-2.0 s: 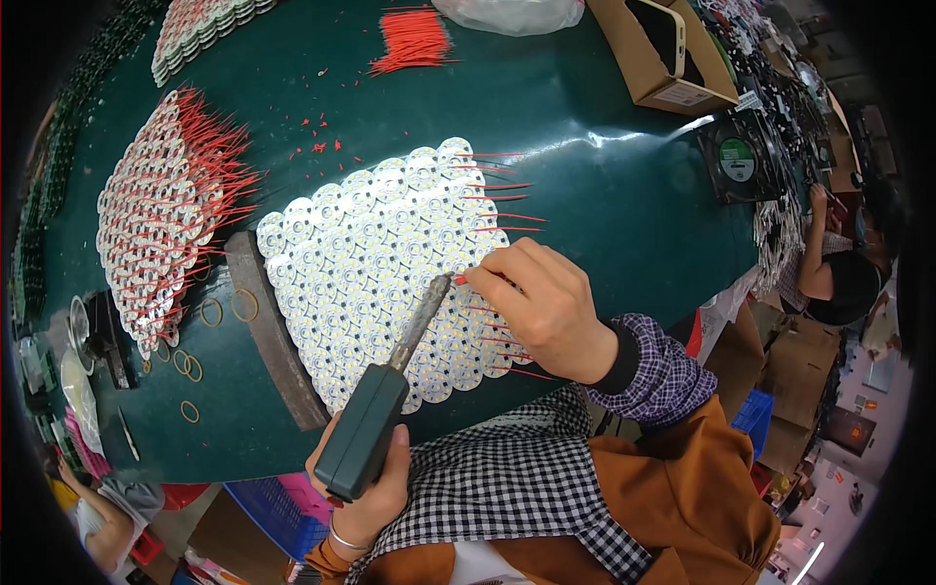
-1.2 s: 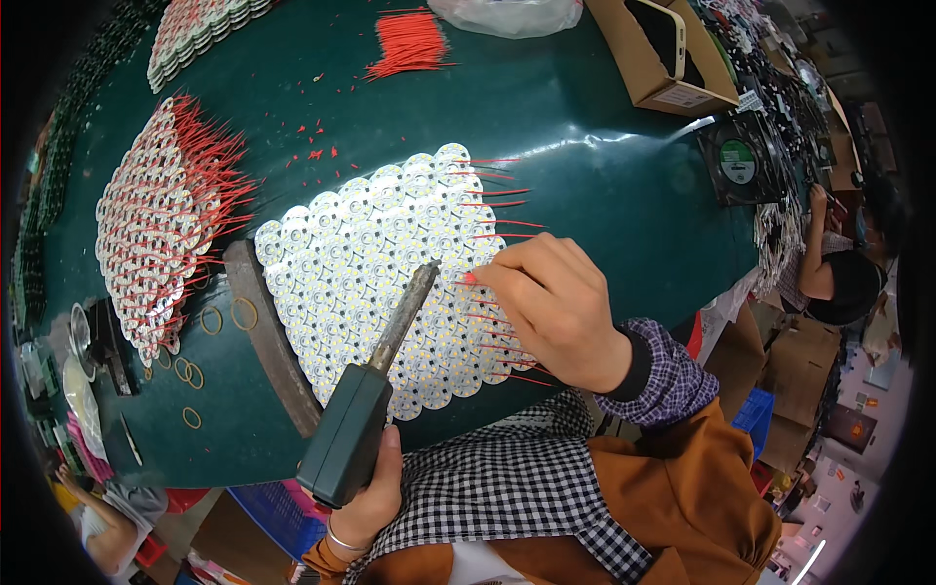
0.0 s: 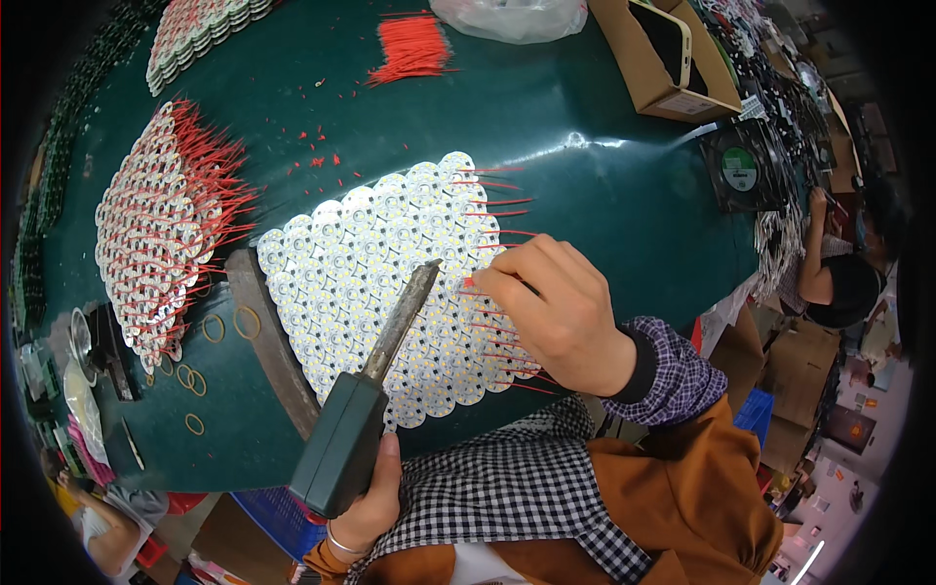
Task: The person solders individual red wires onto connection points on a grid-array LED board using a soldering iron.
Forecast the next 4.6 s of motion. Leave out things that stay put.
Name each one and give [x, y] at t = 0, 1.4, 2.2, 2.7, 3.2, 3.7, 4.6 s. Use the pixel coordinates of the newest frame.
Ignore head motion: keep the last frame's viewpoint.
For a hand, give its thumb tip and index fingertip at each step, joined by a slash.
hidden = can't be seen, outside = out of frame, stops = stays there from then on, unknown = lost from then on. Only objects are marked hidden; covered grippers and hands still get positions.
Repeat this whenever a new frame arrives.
dark green soldering gun: [354, 405] [347, 397] [351, 401] [369, 374] [379, 368] [340, 395] [361, 349]
small bunch of red wires: [471, 282] [453, 264] [452, 266] [458, 254] [457, 254] [459, 254] [438, 234]
left hand: [385, 442]/[358, 409] [385, 447]/[356, 408] [383, 437]/[363, 414] [395, 415]/[376, 393] [399, 409]/[388, 395] [374, 435]/[340, 397] [388, 393]/[372, 380]
right hand: [503, 303]/[490, 282] [481, 282]/[466, 263] [478, 282]/[465, 263] [486, 270]/[470, 250] [488, 270]/[475, 254] [488, 270]/[473, 251] [471, 251]/[460, 239]

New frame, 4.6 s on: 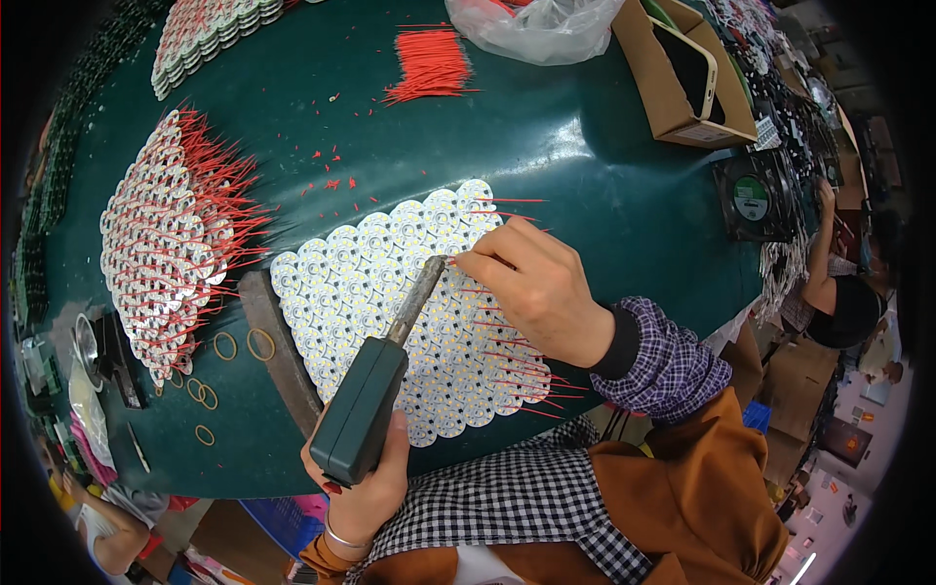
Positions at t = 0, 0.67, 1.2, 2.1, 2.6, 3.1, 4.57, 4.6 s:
dark green soldering gun: [374, 371] [367, 365] [379, 355] [273, 348] [353, 349] [360, 347] [279, 336] [279, 337]
small bunch of red wires: [453, 262] [465, 248] [461, 247] [448, 227] [444, 227] [444, 229] hidden hidden
left hand: [401, 415]/[385, 402] [391, 418]/[367, 386] [406, 403]/[392, 395] [309, 396]/[271, 364] [380, 395]/[357, 375] [394, 394]/[370, 381] [335, 392]/[286, 351] [335, 392]/[286, 351]
right hand: [485, 279]/[475, 268] [493, 267]/[478, 252] [489, 268]/[478, 253] [475, 242]/[464, 234] [471, 243]/[462, 235] [471, 246]/[462, 239] [439, 88]/[429, 76] [440, 87]/[430, 75]

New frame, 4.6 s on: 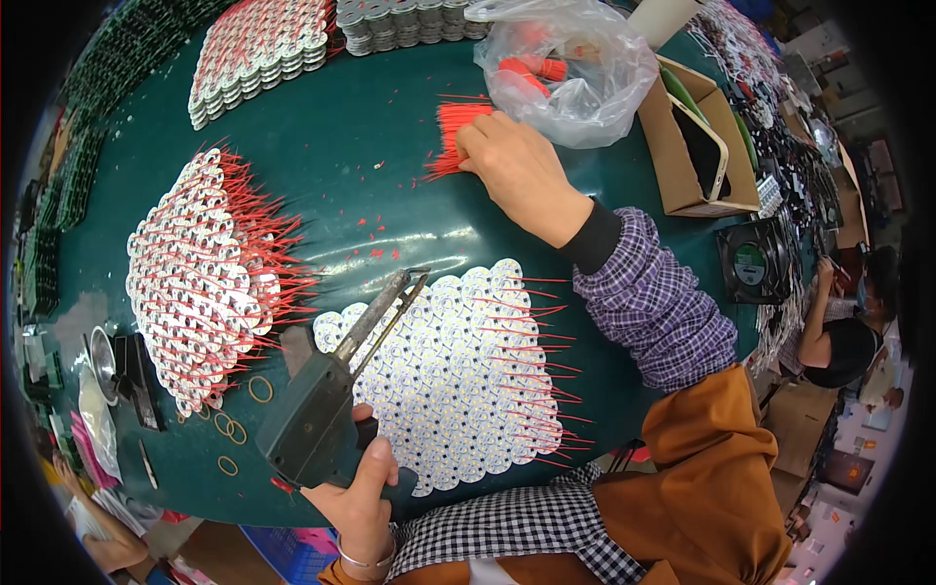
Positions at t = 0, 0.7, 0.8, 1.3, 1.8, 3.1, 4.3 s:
dark green soldering gun: [322, 389] [319, 387] [318, 388] [327, 388] [394, 380] [364, 391] [380, 389]
small bunch of red wires: [456, 155] [459, 175] [462, 187] [480, 250] [489, 296] [483, 297] [456, 303]
left hand: [375, 441]/[326, 401] [377, 442]/[325, 398] [376, 444]/[324, 400] [380, 445]/[326, 399] [420, 434]/[395, 406] [403, 433]/[378, 419] [411, 437]/[393, 432]
right hand: [475, 160]/[466, 148] [485, 177]/[480, 176] [488, 190]/[487, 191] [507, 260]/[500, 251] [512, 306]/[504, 291] [515, 311]/[501, 293] [482, 316]/[470, 299]

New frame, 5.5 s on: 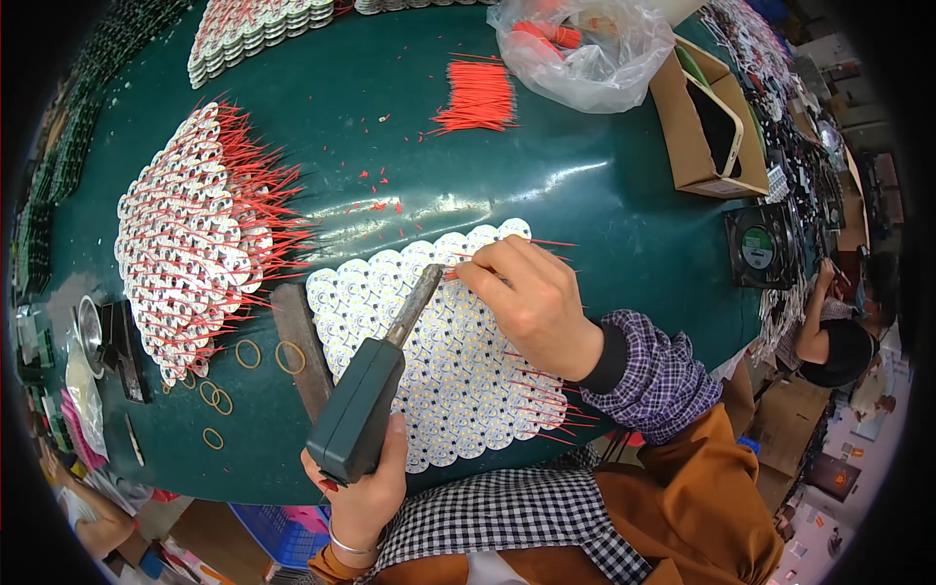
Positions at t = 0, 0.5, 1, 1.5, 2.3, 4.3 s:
dark green soldering gun: [370, 371] [347, 393] [377, 389] [385, 386] [373, 399] [391, 412]
small bunch of red wires: [452, 273] [459, 282] [462, 295] [464, 292] [461, 305] [474, 319]
left hand: [400, 421]/[382, 412] [377, 437]/[347, 409] [403, 442]/[375, 409] [408, 437]/[391, 427] [393, 451]/[367, 422] [414, 459]/[396, 442]
right hand: [476, 289]/[470, 272] [486, 298]/[475, 279] [491, 310]/[482, 294] [488, 309]/[482, 292] [488, 322]/[479, 304] [500, 335]/[493, 324]

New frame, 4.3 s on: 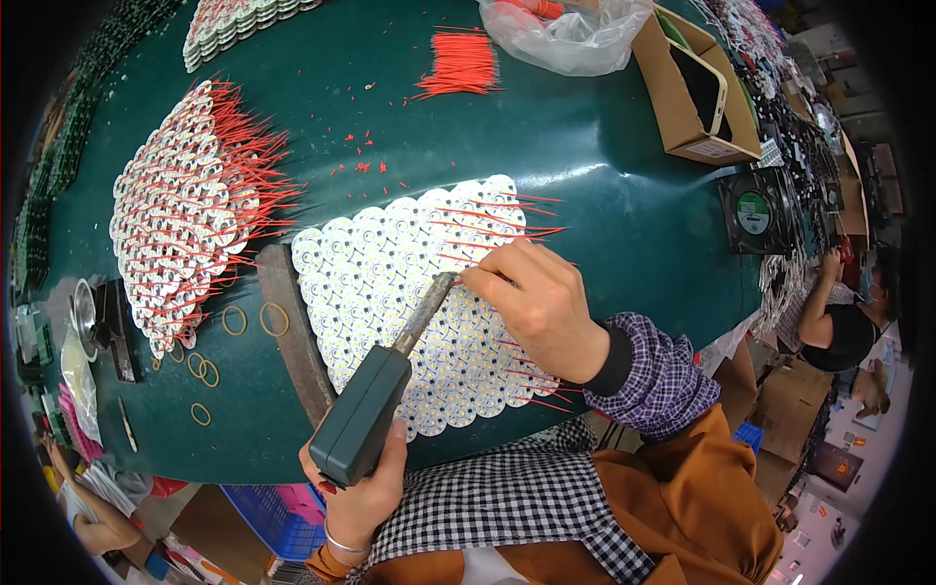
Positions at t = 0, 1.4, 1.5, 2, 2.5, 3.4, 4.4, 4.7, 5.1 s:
dark green soldering gun: [377, 379] [367, 397] [359, 405] [374, 413] [385, 408] [385, 406] [174, 459] [100, 445] [127, 470]
small bunch of red wires: [461, 278] [458, 288] [457, 288] [475, 308] [474, 307] [472, 305] hidden hidden hidden
left hand: [401, 430]/[382, 411] [397, 442]/[378, 423] [391, 446]/[374, 425] [401, 458]/[378, 428] [407, 450]/[396, 439] [408, 446]/[395, 434] [219, 465]/[182, 455] [125, 450]/[123, 449] [163, 467]/[151, 457]
right hand: [488, 295]/[480, 282] [487, 307]/[475, 289] [486, 308]/[473, 290] [502, 321]/[489, 311] [501, 323]/[491, 309] [498, 324]/[488, 309] [521, 305]/[507, 298] [510, 271]/[493, 262] [495, 112]/[492, 109]

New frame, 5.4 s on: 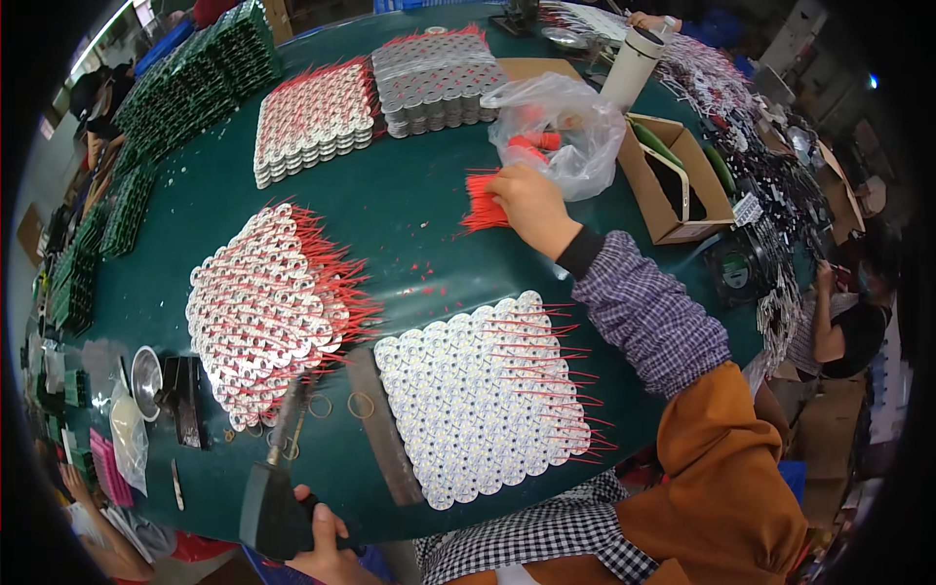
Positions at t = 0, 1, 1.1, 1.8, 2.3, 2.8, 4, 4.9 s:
dark green soldering gun: [272, 490] [332, 484] [343, 483] [413, 491] [437, 484] [442, 484] [445, 486] [448, 500]
small bunch of red wires: [490, 193] hidden hidden [513, 405] [510, 404] [510, 405] [510, 404] [523, 416]
left hand: [312, 507]/[274, 485] [379, 509]/[332, 479] [389, 509]/[344, 478] [443, 520]/[418, 494] [459, 517]/[442, 496] [461, 509]/[446, 496] [462, 512]/[450, 502] [466, 527]/[450, 504]
right hand: [498, 197]/[496, 197] [503, 266]/[506, 267] [499, 288]/[501, 287] [533, 415]/[525, 403] [526, 412]/[524, 403] [530, 415]/[520, 400] [525, 412]/[524, 403] [538, 426]/[537, 413]

